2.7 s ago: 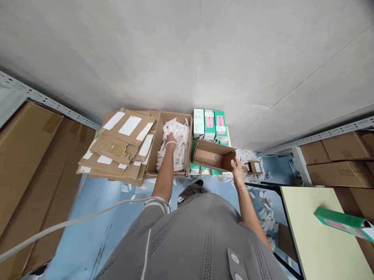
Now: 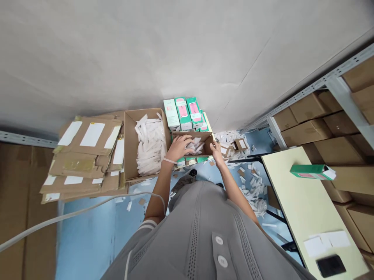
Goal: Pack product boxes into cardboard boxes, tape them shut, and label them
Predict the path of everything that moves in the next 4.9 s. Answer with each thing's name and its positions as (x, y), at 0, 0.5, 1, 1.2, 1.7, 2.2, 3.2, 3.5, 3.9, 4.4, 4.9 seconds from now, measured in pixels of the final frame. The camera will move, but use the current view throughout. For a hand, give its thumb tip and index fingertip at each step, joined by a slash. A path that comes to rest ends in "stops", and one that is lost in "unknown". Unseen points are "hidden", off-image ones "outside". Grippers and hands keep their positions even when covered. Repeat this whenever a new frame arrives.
small brown cardboard shipping box: (195, 145) (192, 145) (193, 145) (192, 144) (195, 144) (194, 145) (316, 205) (333, 224) (339, 214) (344, 210) (345, 212)
bunch of white paper strips: (196, 145) (189, 147) (189, 148) (189, 147) hidden hidden hidden hidden hidden hidden hidden
bunch of white paper strips: hidden hidden (144, 142) (152, 134) (189, 140) (193, 146) hidden hidden hidden hidden hidden
left hand: (193, 150)/(194, 145) (159, 161)/(150, 151) (143, 148)/(145, 146) (147, 138)/(148, 136) (181, 145)/(188, 141) (187, 149)/(186, 136) (299, 191)/(303, 182) (316, 209)/(321, 198) (323, 200)/(332, 194) (334, 192)/(335, 192) (324, 178)/(331, 173)
right hand: (211, 143)/(211, 139) (211, 143)/(211, 140) (211, 143)/(212, 140) (211, 143)/(212, 140) (210, 144)/(211, 140) (213, 143)/(211, 140) (333, 227)/(322, 217) (350, 249)/(337, 242) (353, 235)/(345, 233) (357, 230)/(350, 231) outside/(373, 251)

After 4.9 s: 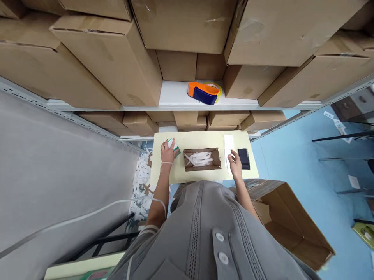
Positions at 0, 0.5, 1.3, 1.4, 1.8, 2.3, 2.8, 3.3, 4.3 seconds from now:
green and pink product box: (173, 149) (154, 149) (204, 158) (203, 158) (202, 159) (202, 162) stops
left hand: (178, 150)/(174, 140) (143, 152)/(129, 145) (189, 159)/(189, 156) (189, 159)/(191, 159) (187, 161)/(190, 159) (181, 161)/(181, 155) (184, 175)/(185, 160) (189, 172)/(189, 158) (186, 172)/(186, 161)
right hand: (229, 155)/(231, 150) (217, 151)/(216, 143) (221, 158)/(218, 157) (220, 158)/(217, 157) (218, 159)/(217, 159) (226, 158)/(224, 152) (222, 171)/(220, 159) (215, 171)/(212, 158) (220, 170)/(220, 159)

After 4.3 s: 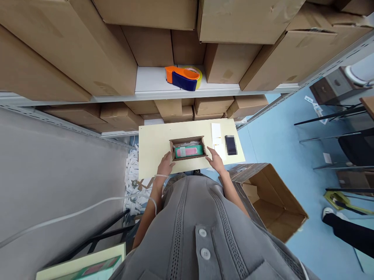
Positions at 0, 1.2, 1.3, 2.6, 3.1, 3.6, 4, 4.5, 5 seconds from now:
small brown cardboard shipping box: (188, 149) (187, 148) (187, 147) (184, 130) stops
left hand: (173, 163)/(172, 151) (174, 160)/(177, 151) (174, 159)/(177, 151) (173, 130)/(172, 134) (173, 128)/(171, 133) unknown
right hand: (207, 157)/(206, 147) (205, 160)/(202, 153) (204, 160)/(201, 153) (195, 131)/(198, 136) (193, 129)/(197, 132) (197, 127)/(201, 125) (182, 128)/(186, 119) (186, 135)/(186, 127) (181, 75)/(184, 73)

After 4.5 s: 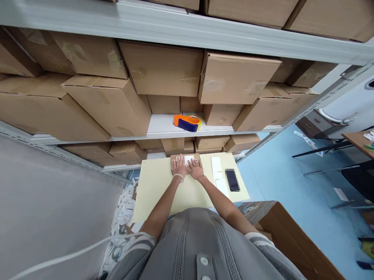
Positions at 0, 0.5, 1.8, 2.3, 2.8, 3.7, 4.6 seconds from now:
orange and blue tape dispenser: (188, 123) (183, 123) (190, 158) (190, 159) (180, 162) (179, 162) (217, 157)
right hand: (188, 170)/(188, 163) (186, 122)/(188, 120) (194, 149)/(197, 157) (193, 151)/(196, 157) (183, 154)/(186, 159) (182, 153)/(185, 158) (221, 149)/(224, 153)

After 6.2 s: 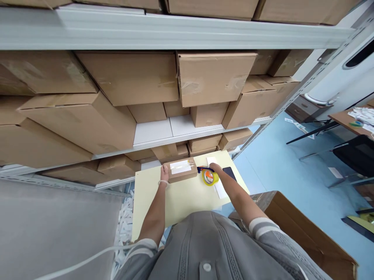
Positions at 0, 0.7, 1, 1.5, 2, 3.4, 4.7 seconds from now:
small brown cardboard shipping box: (180, 170) (181, 168) (182, 169) (181, 168) (180, 168) (183, 187) (190, 185)
orange and blue tape dispenser: (208, 174) (202, 140) (180, 126) (177, 126) stops
left hand: (166, 165)/(164, 163) (166, 165)/(164, 163) (165, 166)/(164, 164) (166, 165)/(164, 164) (173, 169)/(165, 164) unknown
right hand: (208, 164)/(210, 168) (204, 140)/(205, 143) (179, 130)/(184, 126) (184, 140)/(185, 137) (186, 164)/(192, 164) (197, 195)/(199, 185) (207, 184)/(203, 183)

